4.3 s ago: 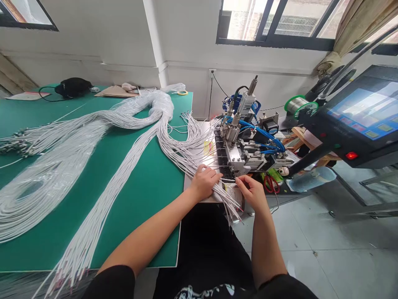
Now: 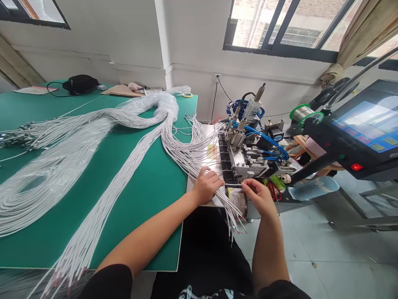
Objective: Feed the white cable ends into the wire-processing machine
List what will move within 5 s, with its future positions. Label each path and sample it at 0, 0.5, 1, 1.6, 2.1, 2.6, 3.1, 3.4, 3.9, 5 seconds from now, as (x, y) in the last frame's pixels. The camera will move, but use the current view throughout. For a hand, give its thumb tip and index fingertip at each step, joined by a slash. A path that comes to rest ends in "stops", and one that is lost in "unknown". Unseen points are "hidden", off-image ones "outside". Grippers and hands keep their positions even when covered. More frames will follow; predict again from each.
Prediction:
white cable: hidden hidden hidden hidden hidden hidden hidden hidden (237, 191) (237, 181)
left hand: (221, 183)/(222, 184) (219, 183)/(225, 183) (217, 183)/(228, 182) (216, 185)/(227, 181) (215, 186)/(225, 182) (215, 186)/(225, 181) (215, 186)/(224, 180) (219, 182)/(224, 174) (215, 184)/(225, 179) (218, 183)/(229, 183)
right hand: (242, 184)/(242, 187) (241, 182)/(240, 184) (241, 181)/(242, 185) (242, 182)/(244, 187) (243, 182)/(241, 187) (242, 183)/(243, 187) (251, 185)/(249, 187) (250, 203)/(249, 207) (250, 194)/(249, 196) (247, 177)/(245, 181)

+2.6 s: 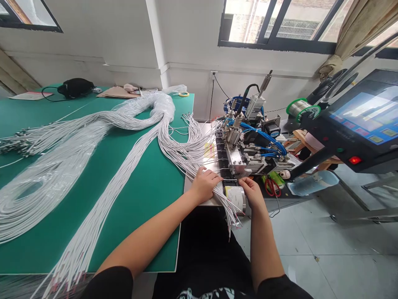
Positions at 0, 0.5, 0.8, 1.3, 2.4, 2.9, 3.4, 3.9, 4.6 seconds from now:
white cable: hidden hidden hidden (233, 189) (232, 179) (230, 180) (229, 180) (229, 180) hidden
right hand: (238, 180)/(240, 184) (247, 182)/(246, 185) (246, 201)/(246, 205) (245, 192)/(245, 194) (243, 174)/(241, 179) (238, 179)/(239, 184) (238, 180)/(241, 184) (239, 180)/(240, 186) (238, 192)/(236, 191)

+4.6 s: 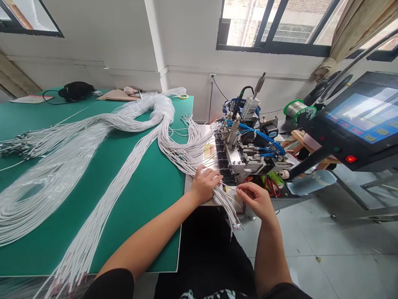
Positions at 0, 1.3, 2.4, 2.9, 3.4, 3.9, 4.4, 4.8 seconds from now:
white cable: (229, 187) (229, 182) (229, 180) (227, 174) hidden hidden hidden hidden
left hand: (217, 181)/(222, 178) (215, 181)/(220, 182) (211, 184)/(221, 181) (212, 183)/(221, 176) (212, 182)/(221, 179) (217, 176)/(216, 179) (217, 179)/(215, 183) (212, 179)/(222, 180)
right hand: (237, 191)/(236, 190) (237, 178)/(237, 181) (239, 179)/(240, 185) (242, 187)/(241, 191) (233, 188)/(233, 191) (241, 179)/(242, 183) (239, 177)/(239, 182) (240, 177)/(239, 181)

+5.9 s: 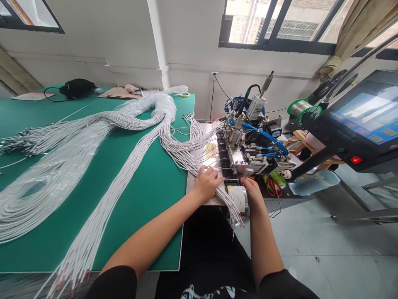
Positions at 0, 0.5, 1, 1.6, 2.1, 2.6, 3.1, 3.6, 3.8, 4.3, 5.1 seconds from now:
white cable: (231, 179) (228, 170) hidden hidden hidden hidden hidden hidden hidden hidden hidden
white cable: hidden hidden hidden (239, 183) (236, 183) (235, 182) (233, 179) (233, 179) (232, 179) (230, 174) hidden
left hand: (214, 181)/(223, 179) (212, 182)/(223, 176) (213, 180)/(225, 178) (225, 185)/(228, 184) (218, 182)/(225, 184) stops
right hand: (240, 179)/(242, 184) (246, 185)/(245, 190) (242, 202)/(241, 204) (249, 180)/(248, 179) (248, 180)/(243, 178) (242, 182)/(241, 182) (241, 178)/(241, 182) (240, 178)/(242, 183) (240, 179)/(242, 184) (246, 187)/(245, 191) (238, 187)/(238, 190)

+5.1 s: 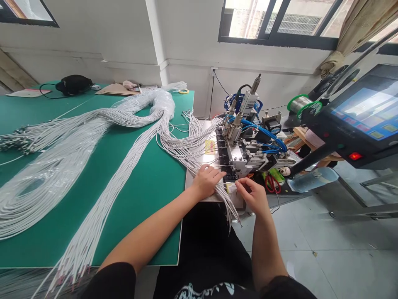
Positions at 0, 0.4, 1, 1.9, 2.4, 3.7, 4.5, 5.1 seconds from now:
white cable: (230, 183) (231, 174) (230, 176) (232, 175) (231, 177) hidden hidden hidden
right hand: (237, 183)/(236, 186) (240, 174)/(240, 178) (239, 174)/(239, 178) (239, 175)/(242, 179) (240, 176)/(241, 181) (236, 175)/(237, 179) (241, 176)/(241, 179) (240, 175)/(241, 180)

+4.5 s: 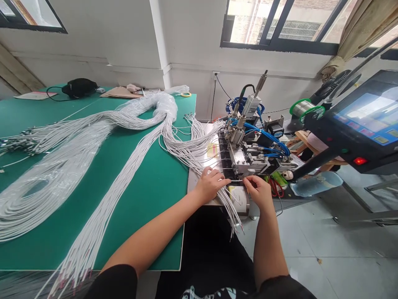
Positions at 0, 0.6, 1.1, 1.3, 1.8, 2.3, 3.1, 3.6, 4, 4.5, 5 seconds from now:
white cable: hidden hidden hidden hidden hidden (232, 194) (234, 183) (234, 182) (235, 183) (234, 179) (234, 179)
left hand: (218, 181)/(229, 181) (217, 184)/(227, 179) (216, 183)/(228, 179) (216, 184)/(227, 179) (219, 181)/(223, 173) (222, 180)/(226, 177) (219, 181)/(225, 183) (218, 181)/(225, 183) stops
right hand: (245, 179)/(244, 183) (243, 179)/(245, 184) (243, 179)/(246, 184) (243, 180)/(245, 184) (250, 184)/(249, 188) (241, 202)/(240, 205) (244, 179)/(243, 183) (243, 180)/(240, 180) (243, 183)/(242, 184) (243, 179)/(244, 184) (242, 180)/(244, 184)

